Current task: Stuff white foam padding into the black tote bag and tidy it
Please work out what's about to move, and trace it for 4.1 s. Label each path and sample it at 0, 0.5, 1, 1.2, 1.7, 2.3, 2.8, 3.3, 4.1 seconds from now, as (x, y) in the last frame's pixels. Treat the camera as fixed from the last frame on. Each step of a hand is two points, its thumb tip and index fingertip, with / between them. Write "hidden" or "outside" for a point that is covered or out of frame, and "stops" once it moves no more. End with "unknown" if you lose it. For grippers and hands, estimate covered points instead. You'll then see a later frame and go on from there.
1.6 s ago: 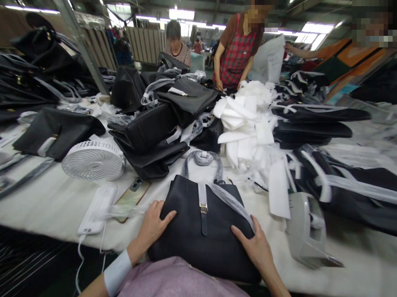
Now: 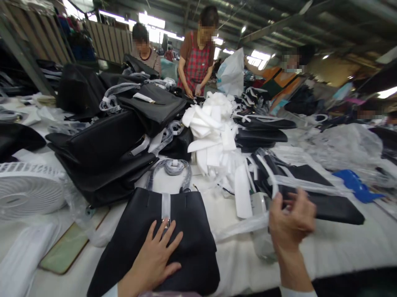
black tote bag: (163, 246) (163, 246) (163, 246) (163, 246) (206, 240) (200, 237) (210, 234) (217, 233) (227, 210)
white foam padding piece: (243, 192) (246, 187) (225, 233) (224, 241) (236, 239) (201, 220) (207, 230) (208, 243) (214, 233)
clear plastic wrap strip: (245, 226) (259, 231) stops
right hand: (271, 193)/(292, 187) (251, 194)/(246, 197) (233, 242)/(237, 226) (226, 251)/(227, 244) (237, 234)/(237, 242) (204, 226)/(204, 229) (208, 237)/(205, 238) (213, 257)/(208, 261) unknown

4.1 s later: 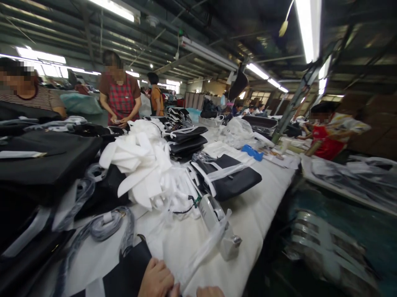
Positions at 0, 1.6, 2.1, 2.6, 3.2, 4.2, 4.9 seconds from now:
black tote bag: (121, 282) outside outside outside outside outside outside
white foam padding piece: (171, 276) (157, 262) (163, 261) (170, 260) (159, 281) (131, 269) (131, 269)
left hand: (174, 276)/(168, 289) (125, 288)/(129, 264) outside outside outside outside outside

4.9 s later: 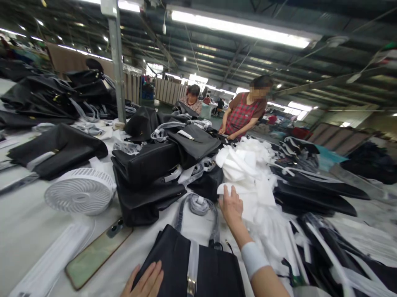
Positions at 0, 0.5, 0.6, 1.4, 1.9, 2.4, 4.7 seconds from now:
black tote bag: (191, 276) (191, 276) (191, 276) (178, 287) (172, 290) outside (154, 271)
white foam padding piece: (232, 190) (219, 207) (207, 212) (130, 244) (140, 263) (146, 257) (133, 287)
right hand: (225, 197)/(226, 189) (223, 234)/(224, 228) unknown

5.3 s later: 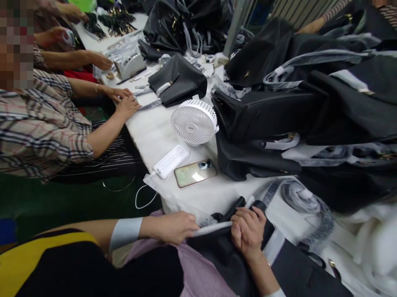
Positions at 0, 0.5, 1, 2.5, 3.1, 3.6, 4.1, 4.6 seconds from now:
black tote bag: (264, 264) (266, 264) (269, 267) (257, 285) (243, 272) (248, 271) stops
white foam padding piece: (217, 226) (224, 229) (227, 227) (221, 218) (220, 208) stops
left hand: (194, 234)/(191, 239) (194, 229)/(202, 235) (205, 241)/(206, 239) (214, 242)/(205, 233) (215, 227)/(202, 223) (249, 290)/(274, 280) outside outside
right hand: (237, 220)/(231, 222) (241, 223)/(234, 225) (240, 220)/(233, 222) outside/(259, 286) (219, 279)/(250, 261) outside outside outside

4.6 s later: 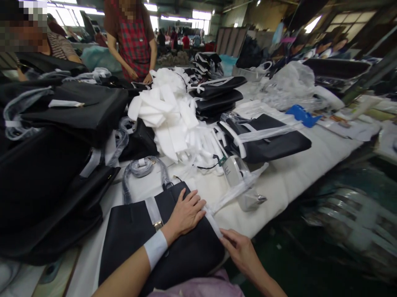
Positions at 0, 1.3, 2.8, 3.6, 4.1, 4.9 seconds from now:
white foam padding piece: (211, 219) (206, 214) (204, 211) (199, 205) (188, 206) (189, 208)
clear plastic wrap strip: (239, 188) (239, 190) (248, 184) (178, 235) (181, 227) (166, 237)
left hand: (203, 210)/(206, 203) (207, 220)/(206, 215) (205, 219)/(207, 214) (199, 208)/(203, 207) (166, 195)/(169, 193) (132, 253)/(133, 253)
right hand: (220, 235)/(216, 238) (220, 204)/(219, 212) (244, 183)/(235, 183) (160, 254)/(168, 259) (157, 241)/(162, 249) (150, 261)/(155, 257)

